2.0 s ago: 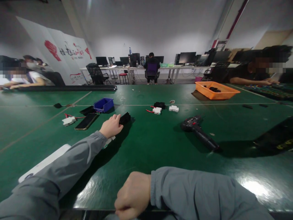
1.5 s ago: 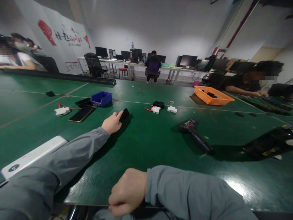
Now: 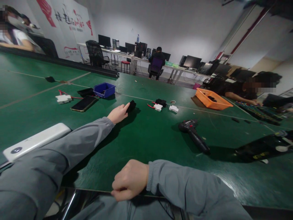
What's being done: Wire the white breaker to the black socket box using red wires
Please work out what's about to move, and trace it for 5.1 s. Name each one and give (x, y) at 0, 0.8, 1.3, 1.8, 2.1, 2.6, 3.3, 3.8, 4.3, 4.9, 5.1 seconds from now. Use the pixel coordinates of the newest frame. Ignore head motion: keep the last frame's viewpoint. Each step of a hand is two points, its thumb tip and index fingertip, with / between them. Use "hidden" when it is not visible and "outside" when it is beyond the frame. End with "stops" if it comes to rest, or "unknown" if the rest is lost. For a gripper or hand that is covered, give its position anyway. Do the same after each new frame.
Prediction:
black socket box: (131, 107) (126, 106) (125, 106) (126, 105) (126, 105) (125, 105) (124, 105) (125, 107) (126, 109) (123, 110) (123, 111)
white breaker: (158, 108) (158, 108) (158, 108) (158, 108) (157, 108) (151, 118) (150, 126) (150, 134) stops
short red wire: (151, 107) (151, 107) (150, 111) (147, 127) (144, 143) stops
short red wire: (153, 103) (153, 103) (153, 103) (153, 103) (153, 103) (153, 103) (153, 103) (154, 103) (154, 115) (151, 128) (155, 131)
left hand: (126, 113)/(129, 103) (122, 110)/(122, 103) (122, 109)/(122, 102) (122, 112)/(125, 103) (121, 113)/(124, 103) (119, 111)/(123, 103) (119, 111)/(121, 103) (122, 109)/(123, 105) (121, 110)/(126, 104) (126, 109)/(125, 107) (127, 110)/(123, 110)
right hand: (112, 195)/(123, 189) (149, 112)/(149, 110) (150, 112)/(150, 112) (150, 120)/(151, 119) (156, 110)/(158, 106) (154, 117)/(153, 119) (151, 126)/(150, 123) (155, 107)/(155, 103) (157, 116)/(155, 116) (158, 131)/(152, 131) (159, 125)/(155, 125)

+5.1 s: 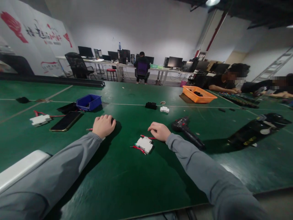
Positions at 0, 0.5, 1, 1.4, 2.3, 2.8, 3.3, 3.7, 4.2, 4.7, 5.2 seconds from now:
black socket box: (112, 122) (113, 121) hidden hidden (112, 124) (107, 127) (107, 127) (107, 127) (107, 127) (128, 117) (153, 107)
white breaker with red wires: hidden hidden hidden hidden hidden (98, 139) (99, 139) (101, 139) (102, 138) (123, 124) (149, 112)
black socket box: (151, 106) (149, 105) (150, 125) (148, 127) (150, 142) stops
left hand: (116, 120)/(112, 120) (115, 119)/(112, 121) (115, 118)/(112, 121) (117, 119)/(112, 123) (118, 122)/(113, 124) (98, 141)/(101, 136) (93, 150)/(102, 136) (95, 146)/(105, 135) (101, 136)/(103, 125) (126, 122)/(126, 114) (152, 111)/(151, 105)
right hand: (152, 129)/(148, 130) (149, 105)/(151, 102) (152, 124)/(151, 120) (150, 129)/(149, 125) (153, 144)/(150, 135) (155, 137)/(152, 128) (155, 136)/(151, 130) (155, 136)/(151, 131) (155, 137)/(151, 132) (155, 137)/(151, 132) (158, 137)/(154, 131)

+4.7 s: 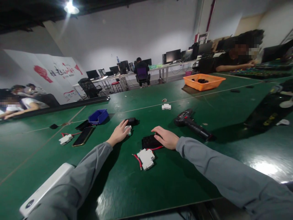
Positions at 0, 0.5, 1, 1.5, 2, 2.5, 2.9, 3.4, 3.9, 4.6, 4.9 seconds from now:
black socket box: (131, 122) (154, 108) stops
white breaker with red wires: (128, 130) (151, 113) stops
short red wire: (156, 149) (156, 149) (156, 149) (156, 149) (156, 149) (156, 149) (156, 149) (153, 148) (153, 137) (154, 133) (156, 130)
black socket box: (152, 142) (152, 142) (152, 142) (152, 142) (152, 142) (149, 139) (151, 125) (146, 122) stops
left hand: (129, 128)/(128, 120) (153, 112)/(151, 106) (149, 113)/(149, 108) (139, 121)/(140, 118) (139, 121)/(140, 118) (134, 128)/(135, 123) (136, 154)/(141, 138) (136, 162)/(141, 148) (137, 154)/(139, 148) stops
right hand: (155, 136)/(151, 132) (157, 136)/(153, 131) (159, 145)/(153, 137) (160, 133)/(155, 128) (159, 125)/(156, 123) (156, 142)/(151, 133) (157, 130)/(157, 123) (158, 146)/(156, 146) (156, 136)/(156, 135) (158, 132)/(158, 131) (160, 130)/(160, 130)

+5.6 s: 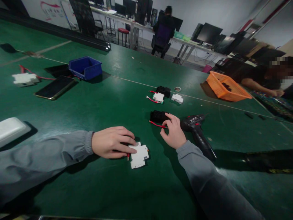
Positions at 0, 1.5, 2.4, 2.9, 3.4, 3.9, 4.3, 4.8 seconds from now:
white breaker: (139, 155) (140, 130) (141, 129) (144, 130) (145, 132) (145, 135) (145, 139) (147, 135)
short red wire: (128, 154) (127, 129) (128, 119) (128, 116) (118, 119) (125, 118) (127, 121) (130, 123)
short red wire: (158, 125) (164, 128) stops
left hand: (125, 153)/(138, 153) (131, 132)/(136, 127) (125, 118)/(122, 117) (126, 117)/(124, 120) (121, 110)/(118, 117) (120, 111)/(119, 118) (121, 116)/(120, 122) (124, 118)/(126, 119)
right hand: (164, 129)/(163, 127) (142, 143)/(145, 131) (141, 141)/(144, 123) (144, 138)/(148, 122) (144, 140)/(149, 122) (146, 143)/(144, 128) (147, 147)/(139, 133) (149, 140)/(144, 125)

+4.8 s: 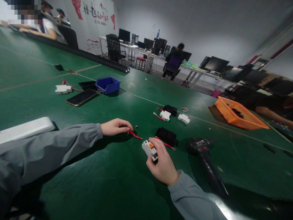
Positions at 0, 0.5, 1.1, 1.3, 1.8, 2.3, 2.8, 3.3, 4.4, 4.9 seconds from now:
white breaker: (150, 150) (151, 150) (157, 147) (158, 147) (158, 146) (157, 148) (157, 148) (155, 148) (146, 150) (146, 150)
short red wire: (135, 136) (135, 137) (135, 137) (135, 136) (137, 137) (142, 145) (142, 146) (140, 146) (135, 145) (135, 147)
left hand: (130, 130)/(132, 131) (130, 132)/(132, 131) (129, 135)/(131, 133) (129, 136)/(130, 134) (130, 136)/(135, 136) (134, 145)/(140, 144) (134, 144)/(140, 144) (134, 144)/(139, 143) (134, 148)/(138, 144) (133, 152)/(140, 145)
right hand: (151, 157)/(149, 140) (152, 154)/(150, 144) (160, 148)/(158, 141) (161, 148)/(158, 142) (163, 148)/(160, 142) (160, 149)/(158, 143) (160, 149)/(157, 143) (158, 151)/(155, 144) (147, 157)/(148, 141) (146, 157)/(146, 145)

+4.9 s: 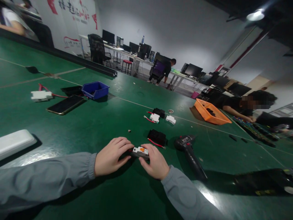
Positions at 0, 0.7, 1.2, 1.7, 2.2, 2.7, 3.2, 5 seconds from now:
white breaker: (141, 152) (140, 153) (139, 153) (140, 152) (139, 154) (141, 153) (134, 137) (135, 139)
black cordless drill: (189, 152) (189, 152) (189, 152) (189, 152) (187, 150) (191, 152) (187, 164) (173, 182)
left hand: (129, 156)/(135, 149) (130, 154)/(135, 148) (130, 154)/(135, 149) (130, 154)/(136, 147) (129, 152)/(134, 145) (131, 152)/(134, 150) (124, 136)/(126, 134) (125, 139)/(128, 136)
right hand: (141, 159)/(141, 147) (141, 159)/(139, 148) (140, 160)/(138, 148) (145, 158)/(145, 143) (183, 149)/(190, 150) (184, 152)/(188, 151) (188, 170)/(174, 159) (165, 184)/(150, 188)

